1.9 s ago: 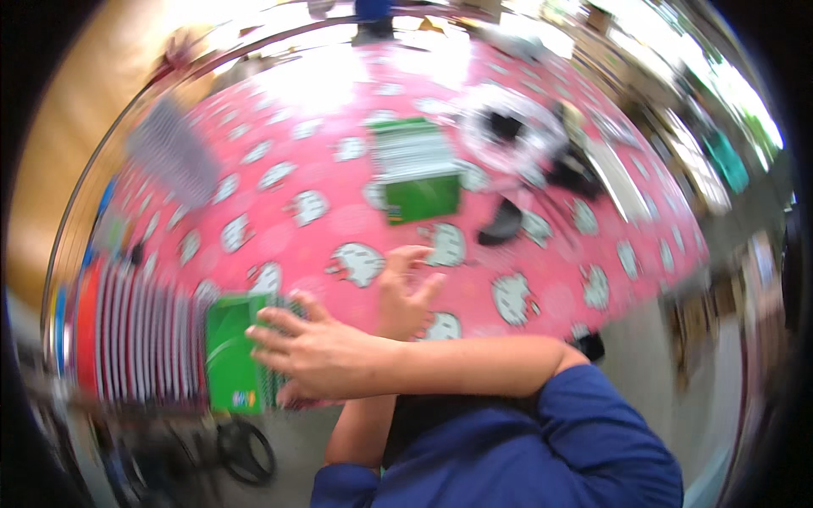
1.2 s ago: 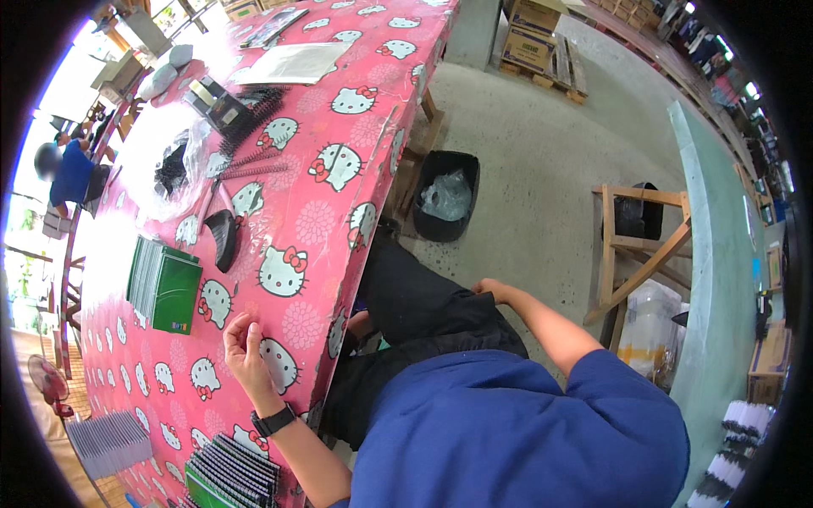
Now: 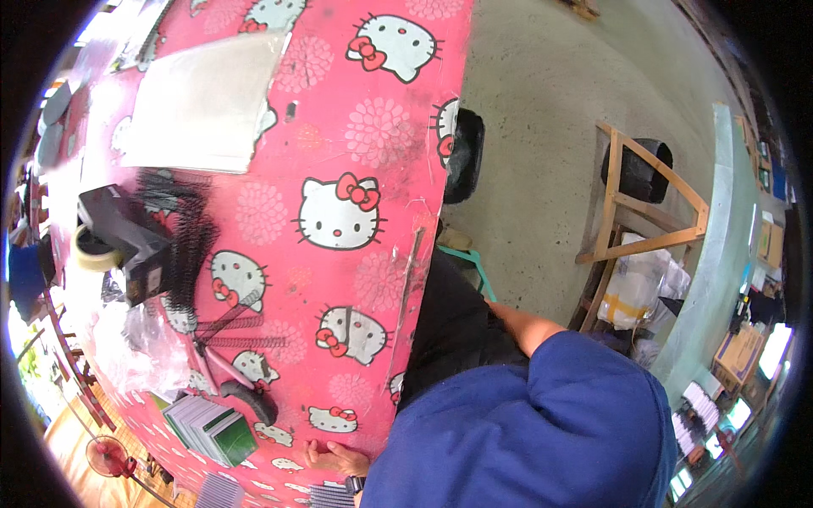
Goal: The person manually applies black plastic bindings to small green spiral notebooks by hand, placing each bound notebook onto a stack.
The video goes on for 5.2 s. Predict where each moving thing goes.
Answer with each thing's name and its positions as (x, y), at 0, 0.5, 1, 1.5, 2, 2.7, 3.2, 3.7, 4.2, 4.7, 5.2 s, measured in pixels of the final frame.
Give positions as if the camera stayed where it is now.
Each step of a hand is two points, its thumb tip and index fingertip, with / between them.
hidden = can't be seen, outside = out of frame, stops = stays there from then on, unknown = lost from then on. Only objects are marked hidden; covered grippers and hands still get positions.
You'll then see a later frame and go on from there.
black rubber pad: (252, 401) (252, 401) (252, 401) (252, 401) (252, 401) (252, 401) (260, 385) (281, 428) (300, 445) (283, 439) (290, 461)
small green notebook: (234, 441) (234, 441) (227, 432) (257, 449) (304, 465) (313, 464) (314, 481) (311, 470) (316, 474) (298, 461) (300, 459)
black spiral binding coil: hidden hidden (248, 364) (236, 363) (264, 400) (317, 455) (337, 446) (334, 437) (330, 456) (310, 447) (307, 455)
left hand: (328, 442)/(315, 443) (328, 429)/(315, 429) (223, 431)/(207, 435) (262, 443)/(252, 444) (309, 445)/(301, 450) (321, 439)/(311, 446) (325, 442)/(311, 447) (328, 429)/(308, 432) (326, 435)/(299, 450) (302, 430)/(277, 438) (302, 425)/(286, 434)
right hand: (472, 311)/(473, 312) (470, 233)/(470, 234) (310, 352)/(302, 356) (267, 335)/(259, 327) (236, 375)/(222, 371) (318, 441)/(292, 443) (281, 384)/(241, 374) (297, 434)/(276, 415) (320, 450)/(302, 434) (295, 447)/(280, 430) (289, 467)/(279, 450)

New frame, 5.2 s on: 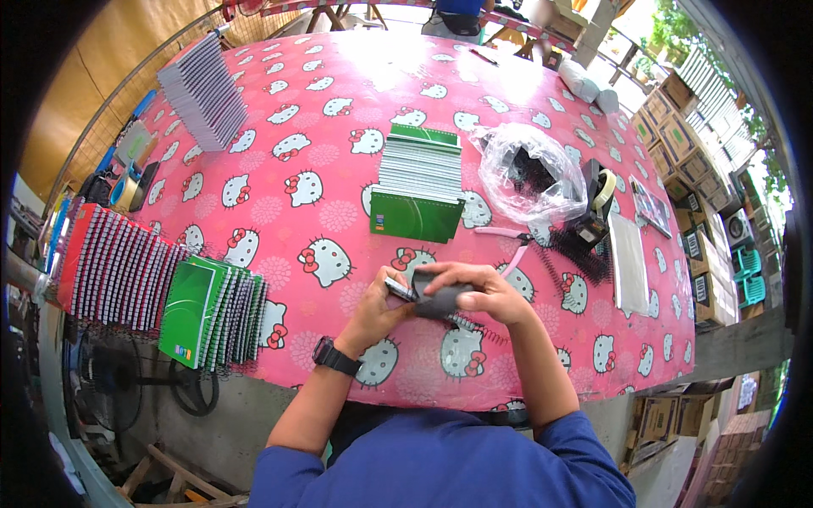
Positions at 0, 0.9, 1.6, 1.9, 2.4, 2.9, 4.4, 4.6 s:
black rubber pad: (441, 297) (473, 267) stops
small green notebook: (422, 305) (453, 304) (417, 333) (196, 334) (181, 301) (188, 297) stops
small green notebook: (414, 217) (414, 217) (414, 217) (414, 217) (414, 217) (414, 217) (401, 302) (405, 301)
black spiral binding coil: (465, 324) (464, 300) (435, 310) (200, 308) hidden hidden hidden hidden
black spiral binding coil: hidden hidden hidden hidden hidden hidden (522, 294) (488, 315)
left hand: (420, 307)/(402, 283) (447, 303)/(434, 289) (417, 318)/(401, 306) (134, 293)/(147, 291) (234, 287)/(221, 263) (277, 253)/(282, 221) (419, 310)/(428, 301) (422, 306)/(431, 297)
right hand: (450, 298)/(435, 282) (451, 303)/(454, 279) (426, 323)/(437, 291) (477, 281)/(481, 262) (468, 275)/(471, 267) (474, 272)/(475, 265) (533, 274)/(533, 259) (480, 301)/(478, 283)

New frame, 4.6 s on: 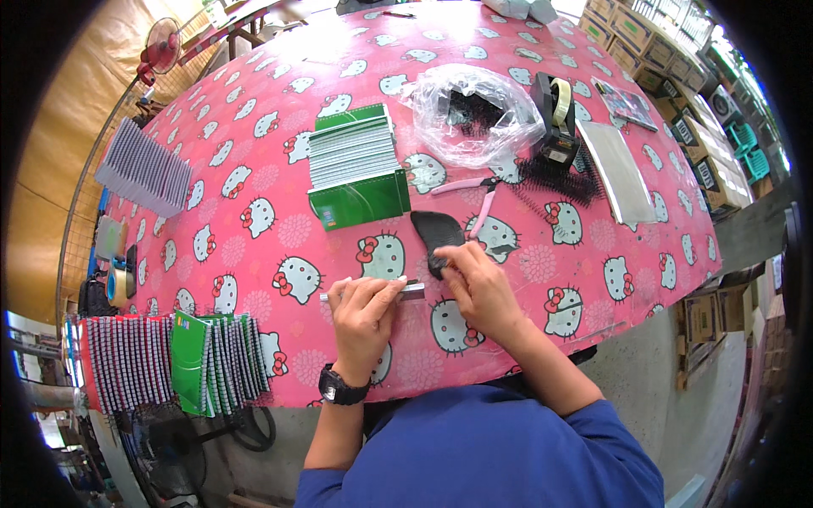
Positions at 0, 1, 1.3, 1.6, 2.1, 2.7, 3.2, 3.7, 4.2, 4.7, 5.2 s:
black rubber pad: (437, 236) (437, 236) (437, 236) (437, 236) (437, 236) (420, 248) (418, 280) (418, 256) (450, 310) (436, 299) (398, 294)
small green notebook: (379, 295) (379, 296) (379, 295) (377, 292) (381, 296) (380, 299) (374, 308) (378, 313) (383, 314) (370, 310) (399, 312)
black spiral binding coil: (467, 282) (446, 288) (446, 282) (447, 284) (457, 288) (465, 318) (465, 300) (465, 317) (451, 318) (431, 312) (425, 310)
left hand: (396, 295)/(401, 283) (397, 295)/(405, 285) (397, 295)/(406, 287) (400, 294)/(406, 284) (428, 300)/(421, 283) (429, 310)/(421, 292) (402, 315)/(385, 306) (400, 320)/(384, 308) (403, 320)/(389, 311) (392, 310)/(349, 280) (396, 311)/(367, 297)
right hand: (454, 270)/(445, 253) (447, 286)/(439, 287) (452, 273)/(441, 272) (450, 291)/(434, 282) (441, 293)/(431, 271) (435, 275)/(417, 231) (450, 267)/(440, 263) (437, 286)/(424, 259) (460, 311)/(444, 295) (450, 296)/(422, 282) (432, 282)/(407, 272)

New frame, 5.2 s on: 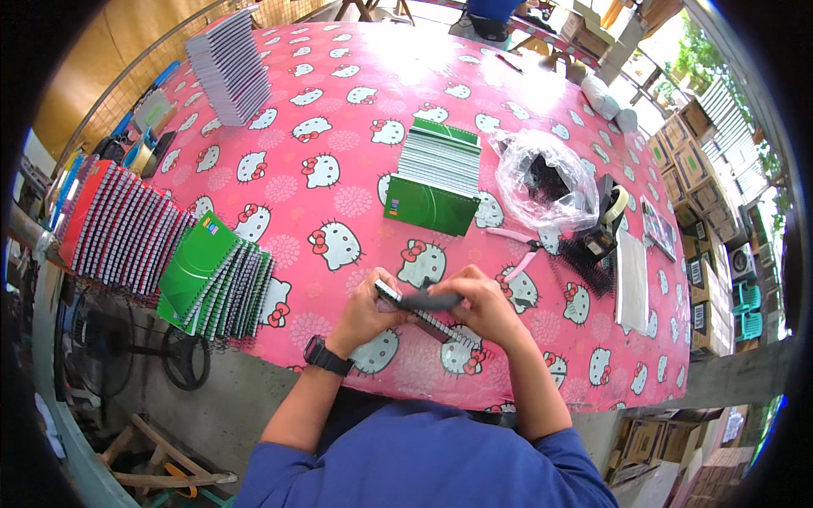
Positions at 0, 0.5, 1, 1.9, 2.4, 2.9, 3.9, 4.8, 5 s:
black rubber pad: (429, 301) (429, 286) (461, 277) stops
small green notebook: (417, 317) (414, 313) (426, 300) (416, 331) (368, 323) (188, 274) stops
small green notebook: (429, 207) (429, 207) (429, 207) (429, 207) (429, 207) (429, 207) (429, 207) (436, 204) (424, 270)
black spiral binding coil: (440, 326) (417, 308) (432, 293) (418, 319) (371, 315) (222, 283) hidden hidden hidden
left hand: (412, 316)/(392, 291) (415, 319)/(394, 292) (431, 302)/(424, 291) (429, 328)/(419, 315) (377, 325)/(365, 312) (169, 306)/(162, 299) (146, 370)/(145, 349) (391, 285)/(388, 254) (425, 280)/(437, 247)
right hand: (459, 304)/(444, 285) (457, 295)/(441, 276) (436, 308)/(441, 285) (427, 318)/(430, 309) (384, 324)/(385, 304) (265, 232)/(264, 190) (445, 197)/(451, 174) (442, 204)/(449, 192) (440, 264)/(446, 249)

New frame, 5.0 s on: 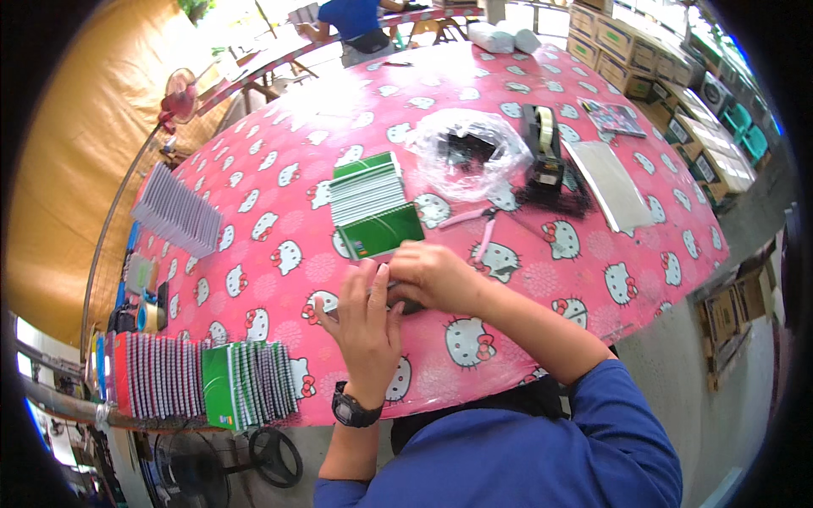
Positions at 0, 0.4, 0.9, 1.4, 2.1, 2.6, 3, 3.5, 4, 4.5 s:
black rubber pad: (410, 305) (410, 305) (410, 305) (410, 305) (392, 289) (420, 275) (477, 303) (449, 317) (425, 313) (406, 318)
small green notebook: (381, 300) (413, 326) (415, 323) (406, 331) (386, 331) (394, 329) (429, 335) (432, 341) (411, 341) (414, 344)
black spiral binding coil: hidden (525, 222) (484, 310) (473, 319) (476, 324) (481, 327) (484, 329) (489, 331) (424, 320) (418, 335)
left hand: (390, 306)/(378, 276) (405, 327)/(408, 312) (434, 326)/(432, 315) (432, 331)/(427, 322) (472, 327)/(460, 313) (475, 326)/(456, 317) (445, 329)/(432, 322) (442, 327)/(427, 298) (421, 330)/(377, 295) (393, 338)/(384, 324)
right hand: (399, 286)/(395, 271) (518, 224)/(520, 218) (476, 310)/(467, 299) (463, 322)/(455, 313) (437, 271)/(435, 260) (443, 274)/(434, 249) (490, 290)/(462, 287) (458, 298)/(443, 295) (447, 307)/(437, 295) (428, 323)/(411, 315)

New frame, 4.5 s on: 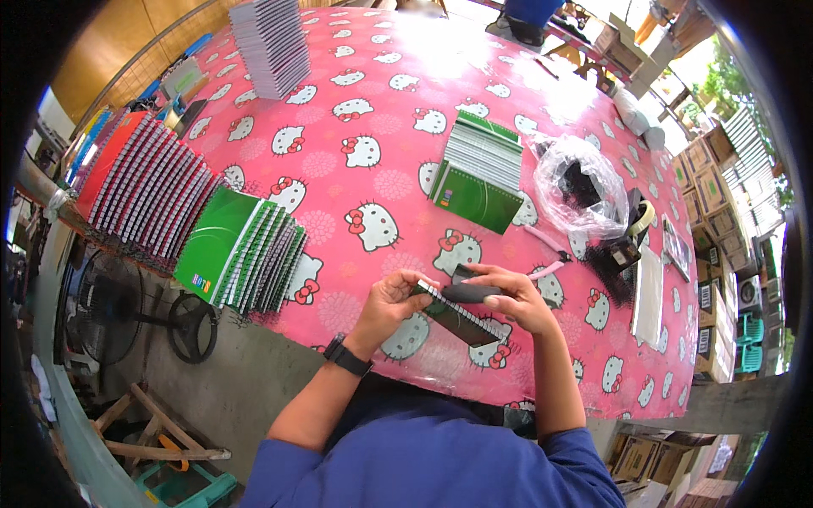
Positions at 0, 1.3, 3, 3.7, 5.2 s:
black rubber pad: (470, 290) (516, 264) stops
small green notebook: (476, 199) (476, 199) (477, 199) (469, 294) (456, 301)
black spiral binding coil: hidden hidden (598, 269) (606, 279) (503, 322)
left hand: (429, 297)/(431, 279) (464, 310)/(461, 295) (465, 195)/(469, 187) (453, 287)/(474, 278) (457, 302)/(459, 292)
right hand: (486, 307)/(463, 288) (472, 311)/(483, 295) (585, 275)/(585, 271) (582, 274)/(587, 265) (491, 316)/(488, 303)

